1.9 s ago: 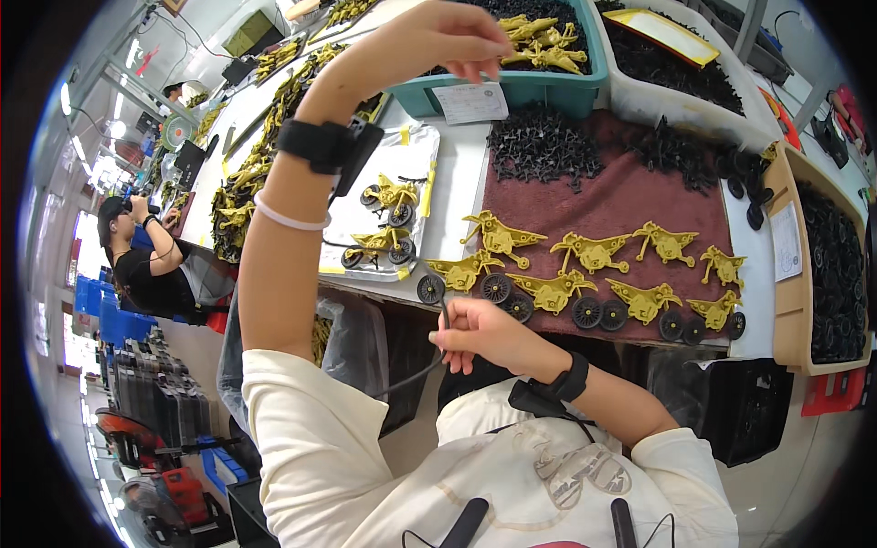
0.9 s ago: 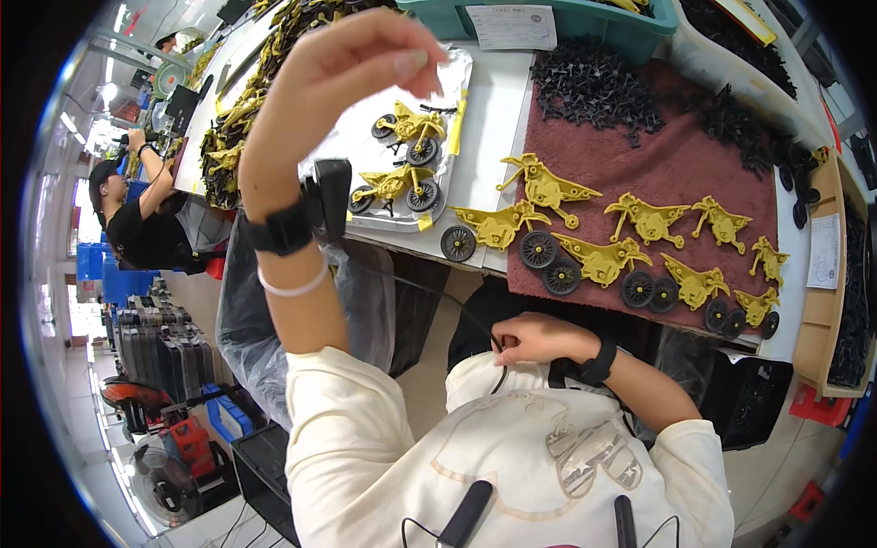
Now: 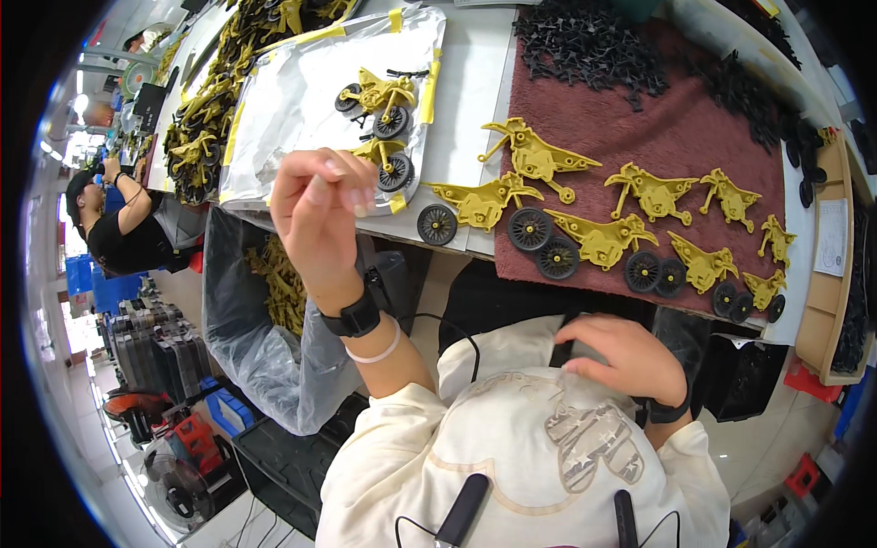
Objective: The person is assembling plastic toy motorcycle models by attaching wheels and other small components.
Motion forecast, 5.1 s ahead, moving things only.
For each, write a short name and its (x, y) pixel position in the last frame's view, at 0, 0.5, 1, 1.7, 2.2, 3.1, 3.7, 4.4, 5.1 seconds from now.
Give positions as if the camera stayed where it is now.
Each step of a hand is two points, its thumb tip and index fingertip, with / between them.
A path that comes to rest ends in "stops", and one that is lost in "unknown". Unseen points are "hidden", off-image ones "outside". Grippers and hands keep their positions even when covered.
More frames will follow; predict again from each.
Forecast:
left hand: (310, 186)/(331, 176) (409, 256)/(422, 246) (467, 265)/(483, 253) (568, 268)/(603, 240) (568, 269)/(593, 246) (628, 112)/(630, 98) (614, 116)/(617, 97) (637, 108)/(624, 88) (539, 200)/(532, 182)
right hand: (570, 369)/(564, 341) (690, 390)/(688, 336) (807, 264)/(803, 229) (743, 120)/(745, 101) (724, 214)/(726, 170) (759, 216)/(756, 181) (768, 188)/(766, 165) (711, 83)/(722, 80) (734, 83)/(745, 85)

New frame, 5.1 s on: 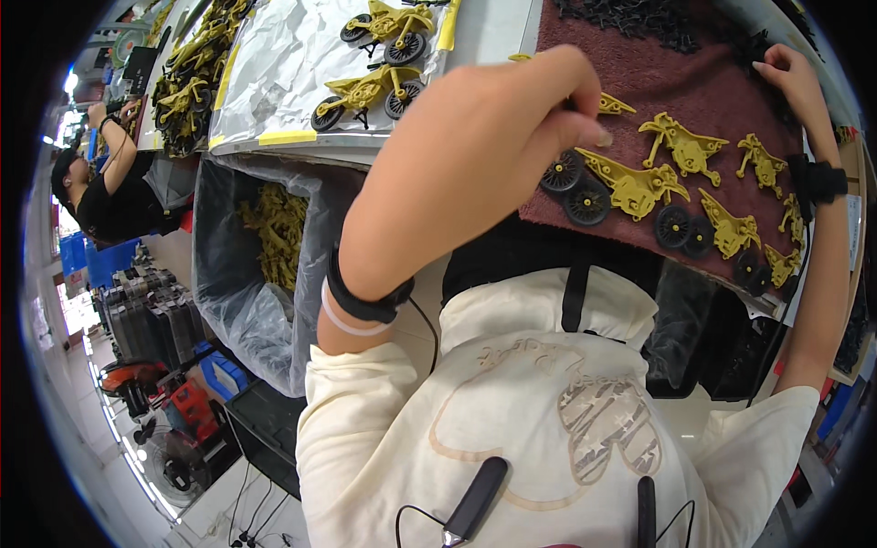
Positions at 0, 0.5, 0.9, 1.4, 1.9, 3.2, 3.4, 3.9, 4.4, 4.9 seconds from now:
yellow motorcycle half with black wheels: (636, 189) (636, 189) (636, 189) (636, 189) (636, 189) (636, 189) (636, 189) (636, 189) (645, 205) (648, 208)
black toy handlebar: hidden (794, 256) (742, 249) (737, 226) (655, 157) hidden hidden (667, 154) (659, 177) (657, 175)
small black toy kickstand: hidden (571, 235) (620, 239) (632, 231) (636, 227) hidden hidden (644, 228) hidden hidden
left hand: (575, 132)/(568, 112) (577, 245)/(563, 238) (624, 252)/(592, 269) (632, 241)/(605, 265) (633, 238)/(608, 264) (640, 232)/(615, 253) (641, 227)/(614, 248) (631, 261)/(622, 243) (614, 225)/(635, 177) (621, 219)/(640, 182)
right hand: (757, 60)/(768, 64) (803, 272)/(795, 209) (716, 262)/(727, 230) (718, 240)/(725, 213) (662, 177)/(666, 151) (662, 163)/(687, 135) (655, 165)/(681, 127) (671, 158)/(671, 121) (676, 197)/(674, 165) (673, 191)/(681, 174)

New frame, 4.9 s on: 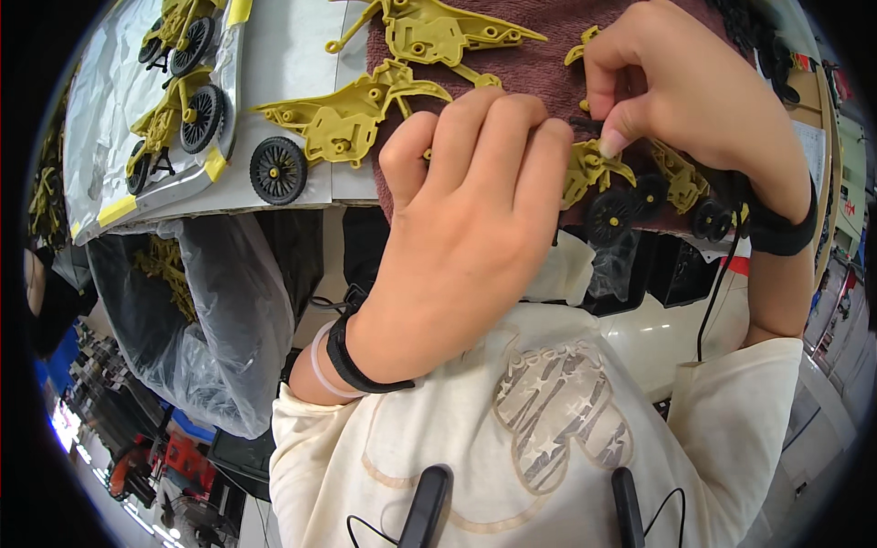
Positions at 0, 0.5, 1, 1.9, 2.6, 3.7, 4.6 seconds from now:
yellow motorcycle half with black wheels: (575, 173) (570, 167) (550, 163) (563, 166) (559, 157) (628, 241) (651, 221)
yellow motorcycle body shell: (585, 55) (624, 68) (676, 4) (574, 157) (564, 152) (629, 257) (664, 220)
black toy handlebar: (586, 126) (602, 124) (591, 120) (580, 107) (600, 106) (697, 254) (698, 235)
left hand: (537, 187)/(559, 136) (532, 192)/(550, 133) (510, 188)/(534, 126) (513, 190)/(562, 114) (507, 181)/(545, 115) (582, 292)/(565, 188) (602, 297)/(581, 156)
right hand: (614, 149)/(623, 122) (609, 87)/(604, 35) (663, 5)/outside (593, 182)/(611, 141) (593, 170)/(615, 125) (638, 351)/(661, 199) (639, 258)/(644, 155)

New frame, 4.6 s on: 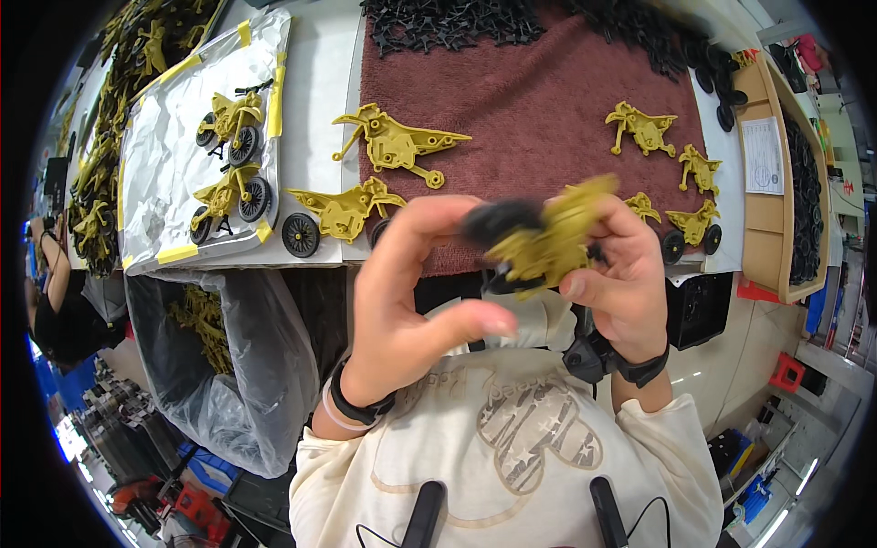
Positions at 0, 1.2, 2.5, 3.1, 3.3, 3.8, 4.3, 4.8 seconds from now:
yellow motorcycle half with black wheels: (545, 249) (570, 270) (228, 79) stops
yellow motorcycle body shell: (555, 247) (581, 278) (228, 75) stops
yellow motorcycle half with black wheels: (343, 214) (343, 214) (345, 215) (482, 192) (472, 197) stops
left hand: (513, 308)/(484, 215) (515, 292)/(517, 248) (321, 226)/(335, 162) (471, 193)/(489, 145) (460, 53)/(437, 32) (429, 42)/(418, 32) (467, 223)/(461, 200) (511, 307)/(505, 293)
right hand: (555, 282)/(553, 205) (521, 297)/(543, 246) (532, 301)/(528, 282) (568, 302)/(570, 288) (639, 265)/(646, 250) (647, 48)/(647, 35) (635, 56)/(637, 34) (647, 57)/(650, 40)

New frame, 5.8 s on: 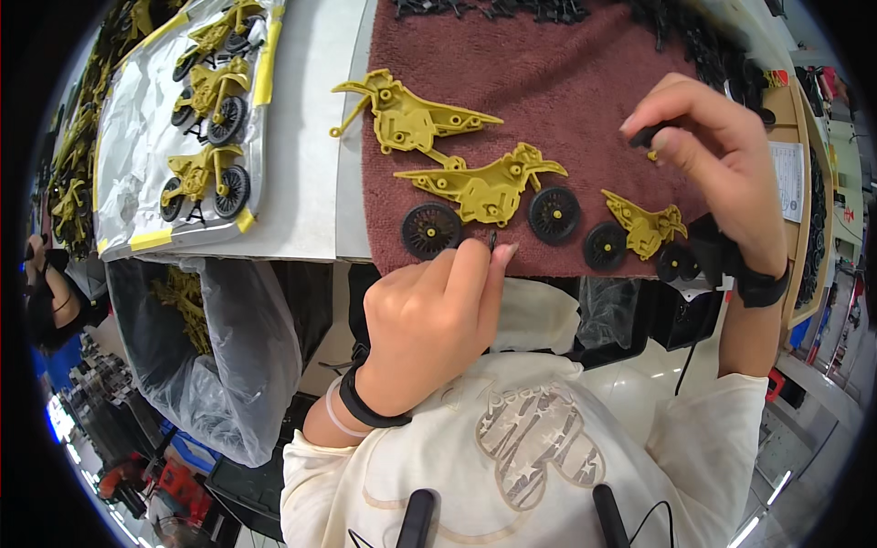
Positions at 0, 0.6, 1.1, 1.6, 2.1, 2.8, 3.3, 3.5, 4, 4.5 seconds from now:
yellow motorcycle body shell: (406, 122) (406, 122) (406, 122) (406, 122) (406, 122) (406, 122) (406, 122) (406, 122) (397, 87) (493, 99)
black toy handlebar: hidden hidden hidden hidden hidden hidden (516, 164) (544, 154) stops
black toy handlebar: (650, 134) (542, 168) (534, 197) (537, 145) (520, 151) (512, 170) (516, 164) (544, 154) stops
left hand: (501, 255)/(468, 286) (502, 255)/(476, 283) (495, 268)/(473, 288) (498, 264)/(476, 291) (494, 264)/(476, 290) (485, 279)/(483, 284) (498, 268)/(485, 286) (513, 254)/(485, 281) (502, 248)/(479, 272) (499, 238)/(473, 257)
right hand: (658, 143)/(638, 129) (556, 176)/(548, 165) (553, 198)/(550, 187) (535, 157)/(534, 141) (513, 166)/(528, 152) (512, 182)/(536, 169) (530, 173)/(543, 150) (515, 152)/(541, 112) (416, 70)/(413, 52) (609, 77)/(621, 74)

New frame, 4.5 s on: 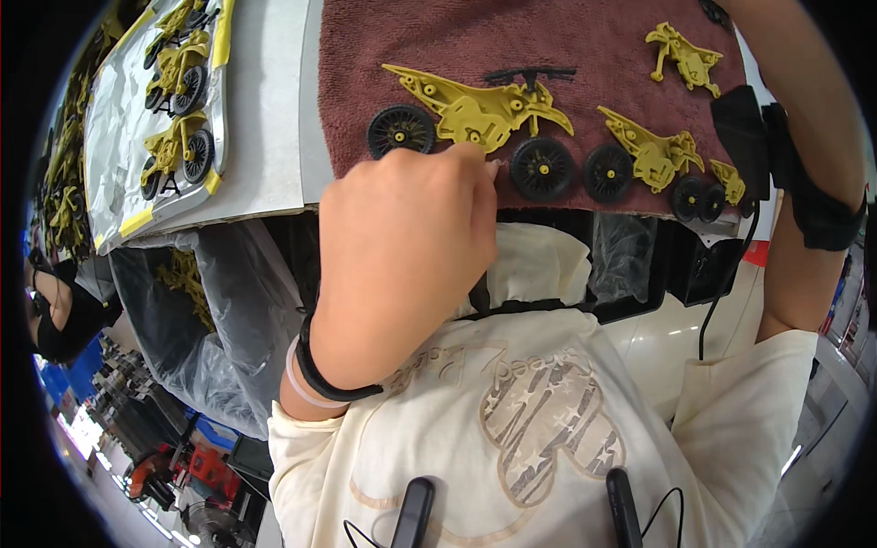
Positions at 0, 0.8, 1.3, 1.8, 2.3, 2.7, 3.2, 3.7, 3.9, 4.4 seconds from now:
yellow motorcycle half with black wheels: (478, 116) (478, 116) (478, 116) (471, 137) (474, 130) (471, 126) (473, 120) (474, 135) (482, 131) (501, 163)
yellow motorcycle body shell: (437, 18) (664, 59) (486, 93) (440, 125) (458, 116) (463, 109) (467, 105) (465, 120) (473, 134) (486, 176)
black toy handlebar: (530, 73) (530, 73) (530, 73) (496, 66) (460, 61) (470, 57) (488, 47) (506, 55) (520, 67) (597, 118)
small black toy kickstand: hidden (468, 174) (468, 174) (479, 155) (480, 155) (480, 155) (478, 154) hidden hidden hidden
black toy handlebar: (530, 73) (530, 73) (530, 73) (496, 66) (460, 61) (470, 57) (488, 47) (506, 55) (520, 67) (597, 118)
left hand: (473, 170)/(446, 194) (440, 189)/(403, 195) (451, 170)/(446, 75) (410, 169)/(390, 69) (414, 170)/(408, 93) (418, 163)/(413, 80) (416, 156)/(414, 81) (424, 163)/(407, 94) (421, 169)/(402, 110) (455, 232)/(406, 138)
right hand: outside (673, 102)/(682, 52) (590, 63)/(563, 16) (431, 91)/(409, 81) (512, 112)/(495, 65) (517, 107)/(493, 62) (518, 114)/(514, 39) (502, 118)/outside (526, 124)/outside (553, 199)/(558, 53)

